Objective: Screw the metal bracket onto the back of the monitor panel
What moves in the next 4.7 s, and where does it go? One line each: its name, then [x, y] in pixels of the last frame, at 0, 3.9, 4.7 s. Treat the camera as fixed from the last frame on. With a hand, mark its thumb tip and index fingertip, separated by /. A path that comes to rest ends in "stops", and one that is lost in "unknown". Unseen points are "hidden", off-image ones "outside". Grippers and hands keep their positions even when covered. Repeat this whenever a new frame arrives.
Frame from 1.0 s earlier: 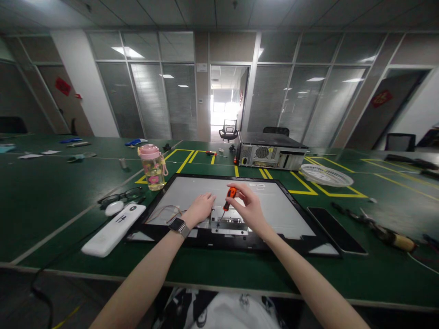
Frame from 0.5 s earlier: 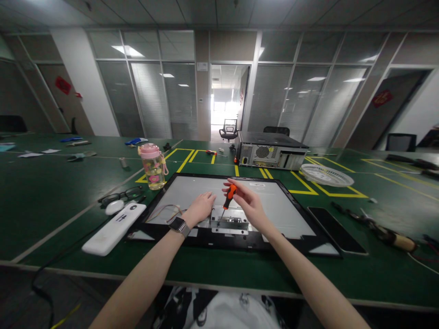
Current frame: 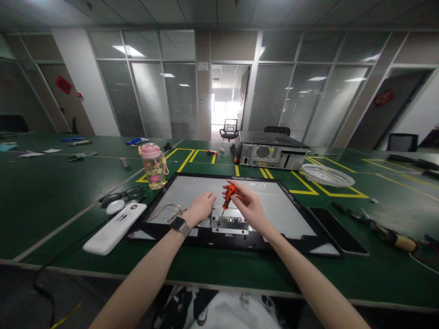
right hand: [231, 196]/[226, 181] [237, 191]/[229, 191] [233, 193]/[227, 187]

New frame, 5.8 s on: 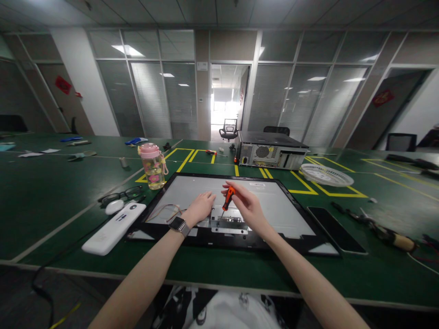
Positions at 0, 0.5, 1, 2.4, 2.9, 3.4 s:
right hand: [231, 196]/[225, 184] [230, 197]/[226, 184] [230, 197]/[228, 189] [233, 196]/[228, 192] stops

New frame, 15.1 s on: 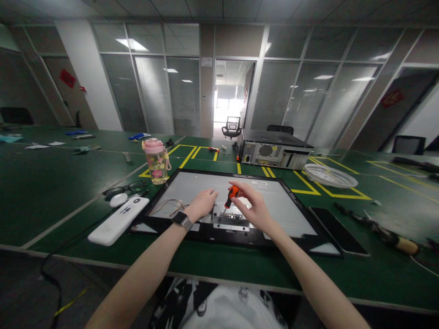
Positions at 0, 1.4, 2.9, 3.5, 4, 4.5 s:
orange and black screwdriver: [229, 200] [230, 201] [233, 200] [232, 198] [239, 199] [240, 198]
right hand: [233, 198]/[228, 183] [233, 197]/[229, 183] [239, 193]/[234, 189] [237, 193]/[233, 181] [250, 193]/[245, 185] [251, 191]/[248, 183]

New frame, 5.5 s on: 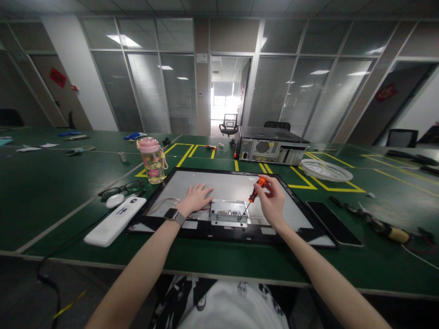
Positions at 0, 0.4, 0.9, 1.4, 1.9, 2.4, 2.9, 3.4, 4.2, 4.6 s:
right hand: [256, 184]/[257, 177] [255, 184]/[257, 178] [254, 189]/[252, 181] [254, 189]/[249, 183] [259, 185]/[252, 181] [261, 181]/[252, 176] [256, 185]/[251, 178] [257, 186]/[254, 182] [259, 182]/[252, 179] [258, 185]/[254, 177]

